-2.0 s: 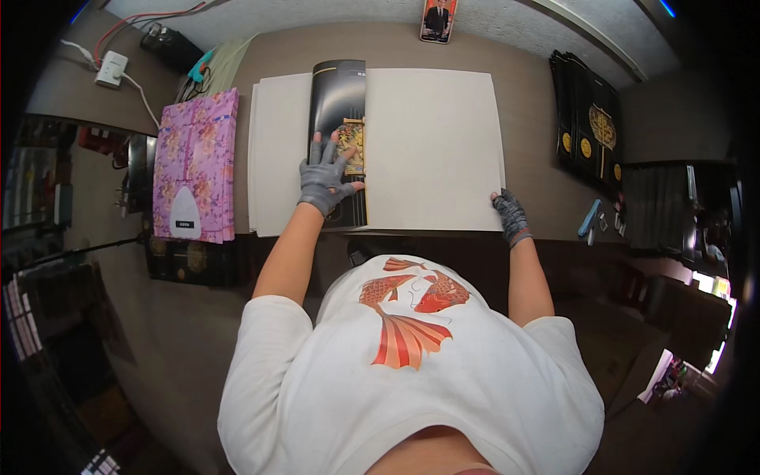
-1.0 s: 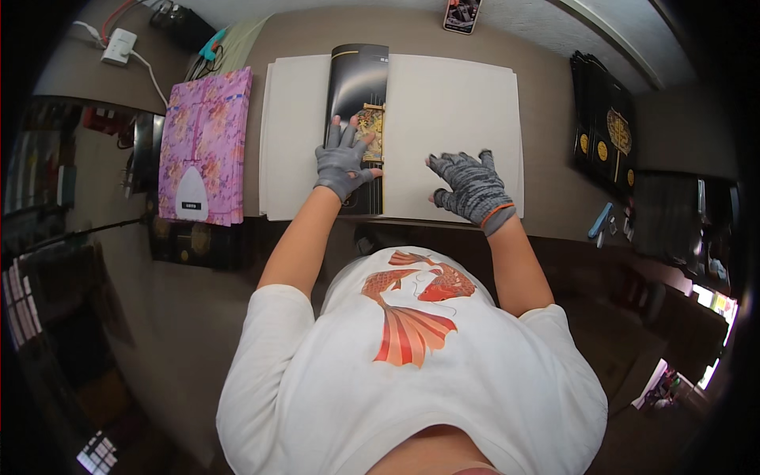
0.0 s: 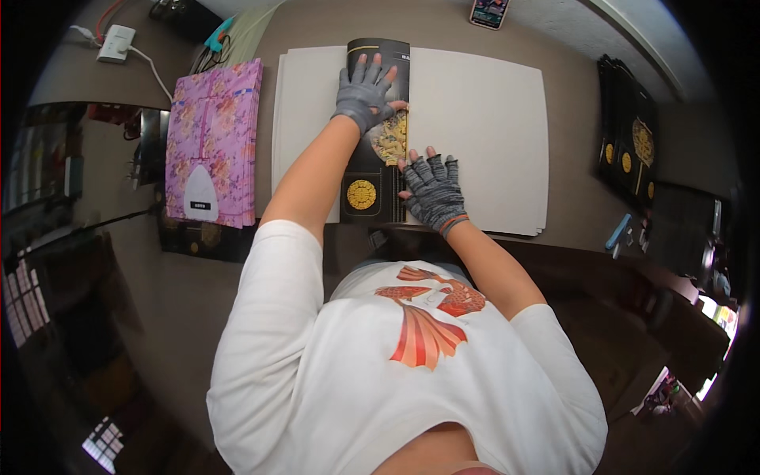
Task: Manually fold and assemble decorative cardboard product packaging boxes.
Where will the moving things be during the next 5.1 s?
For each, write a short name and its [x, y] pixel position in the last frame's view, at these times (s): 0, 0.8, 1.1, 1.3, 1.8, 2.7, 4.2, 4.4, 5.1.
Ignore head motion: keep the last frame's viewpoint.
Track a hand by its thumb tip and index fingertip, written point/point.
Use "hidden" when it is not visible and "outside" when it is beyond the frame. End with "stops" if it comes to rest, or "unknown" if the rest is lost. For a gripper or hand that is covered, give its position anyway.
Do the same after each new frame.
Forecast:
black and gold printed sheet with white back: [437, 133] [434, 135] [439, 137] [438, 139] [439, 137] [431, 147] [422, 140] [426, 135] [435, 132]
right hand: [402, 195]/[402, 160] [404, 194]/[400, 167] [405, 196]/[401, 168] [404, 194]/[402, 167] [397, 143]/[401, 118] [400, 132]/[402, 109] [335, 49]/[339, 30] [335, 40]/[339, 25] [304, 273]/[275, 248]

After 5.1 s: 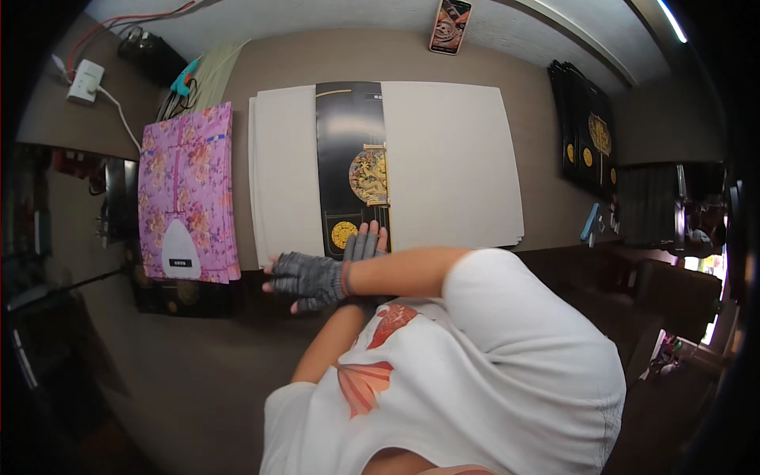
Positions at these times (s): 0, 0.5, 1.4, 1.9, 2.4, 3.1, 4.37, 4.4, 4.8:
black and gold printed sheet with white back: [413, 164] [422, 171] [413, 176] [388, 178] [388, 179] [389, 181] [391, 169] stops
left hand: [387, 253]/[381, 229] [372, 169]/[360, 138] [377, 189]/[357, 140] unknown
right hand: [302, 318]/[269, 297] [490, 200]/[512, 185] [510, 190]/[493, 144] [394, 205]/[397, 167] [392, 207]/[395, 167] [392, 206]/[394, 166] [415, 78]/[424, 61] [417, 79]/[425, 61] [416, 234]/[415, 198]

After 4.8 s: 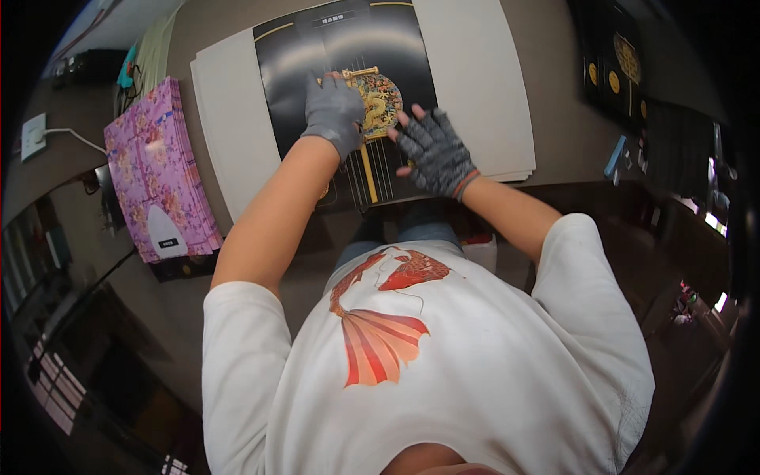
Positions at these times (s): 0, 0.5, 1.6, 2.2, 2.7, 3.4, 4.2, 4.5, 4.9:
black and gold printed sheet with white back: [354, 101] [350, 117] [621, 56] stops
black and gold printed sheet with white back: hidden hidden [381, 93] [344, 101] [354, 86] [348, 101] [360, 98] [368, 95] [360, 97]
left hand: [353, 136]/[343, 93] [293, 126]/[288, 106] [343, 150]/[333, 130] [269, 175]/[230, 180] [265, 163]/[237, 164] [239, 165]/[237, 170] [226, 178]/[219, 177] [234, 180]/[214, 171] [217, 171]/[219, 174]
right hand: [400, 171]/[393, 130] [446, 184]/[451, 157] [617, 98]/[615, 100] [499, 147]/[522, 120] [512, 142]/[532, 108] [540, 127]/[543, 125] [508, 129]/[519, 122] [510, 131]/[516, 119] [521, 124]/[530, 113]

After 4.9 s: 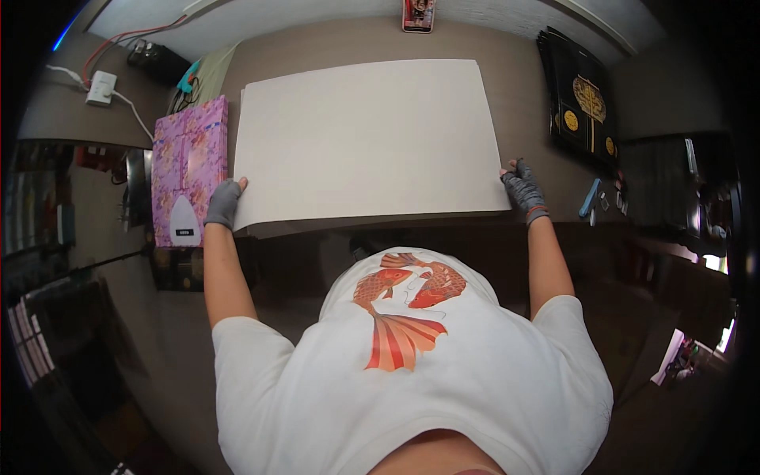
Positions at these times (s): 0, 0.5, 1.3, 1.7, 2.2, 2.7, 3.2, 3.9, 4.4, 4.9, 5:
black and gold printed sheet with white back: [366, 140] [380, 138] [395, 144] [397, 145] [391, 137] [388, 140] [387, 135] [385, 142] stops
left hand: [244, 179]/[244, 184] [294, 166]/[275, 142] unknown
right hand: [499, 171]/[509, 164] [489, 162]/[496, 141] [488, 166]/[501, 150] [489, 166]/[503, 150] [361, 200]/[356, 167] [359, 210]/[355, 178] [361, 215]/[356, 182] [363, 205]/[357, 174] [440, 162]/[466, 136] [490, 152]/[502, 144] [487, 138]/[491, 124]

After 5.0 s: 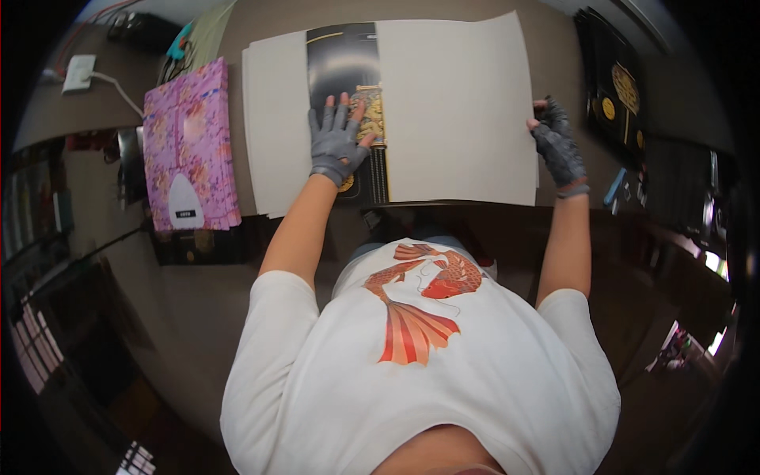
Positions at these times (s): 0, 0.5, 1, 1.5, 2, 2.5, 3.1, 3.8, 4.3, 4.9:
black and gold printed sheet with white back: [418, 113] [355, 125] [348, 125] [335, 122] [341, 110] [359, 69] [384, 95] [384, 106] [401, 80] [414, 104]
left hand: [371, 135]/[362, 101] [372, 132]/[362, 99] [375, 131]/[363, 99] [391, 157]/[383, 112] [393, 158]/[382, 113] [391, 154]/[390, 125] [386, 145]/[384, 122] [386, 160]/[376, 114] [385, 168]/[378, 118] [353, 154]/[325, 124]
right hand: [528, 118]/[530, 102] [391, 143]/[397, 103] [393, 140]/[399, 100] unknown

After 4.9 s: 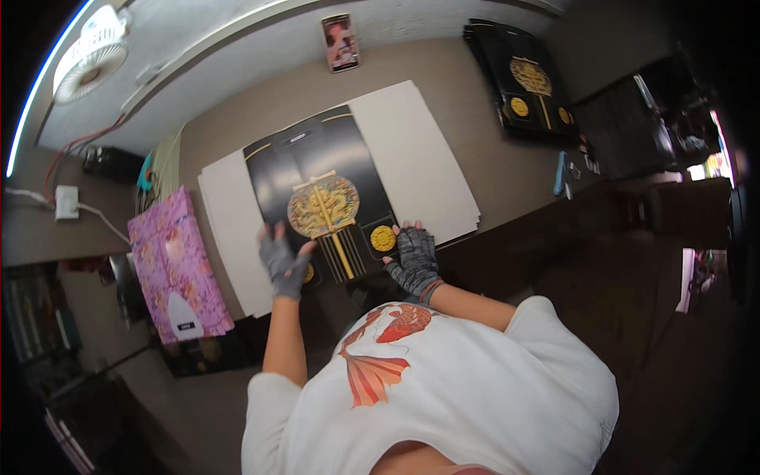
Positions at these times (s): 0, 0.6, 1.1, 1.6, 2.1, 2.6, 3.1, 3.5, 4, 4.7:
black and gold printed sheet with white back: [322, 199] [410, 169] [528, 83] [522, 82] stops
black and gold printed sheet with white back: hidden [327, 199] [327, 199] [293, 267] [290, 238] [295, 238] [328, 217] [336, 216] [341, 215] [288, 221]
left hand: [309, 247]/[279, 228] [377, 238]/[375, 237] [348, 242]/[334, 234] [268, 280]/[236, 287] [252, 276]/[238, 284] [248, 285]/[245, 280] [331, 249]/[303, 206] [332, 264]/[319, 207] stops
right hand: [384, 264]/[388, 230] [445, 214]/[444, 213] [533, 139]/[528, 129] [477, 162]/[474, 152] [454, 197]/[469, 164] [464, 177]/[461, 169] [462, 183]/[464, 165] [458, 171]/[462, 154] [460, 176]/[469, 160] [352, 257]/[337, 238]

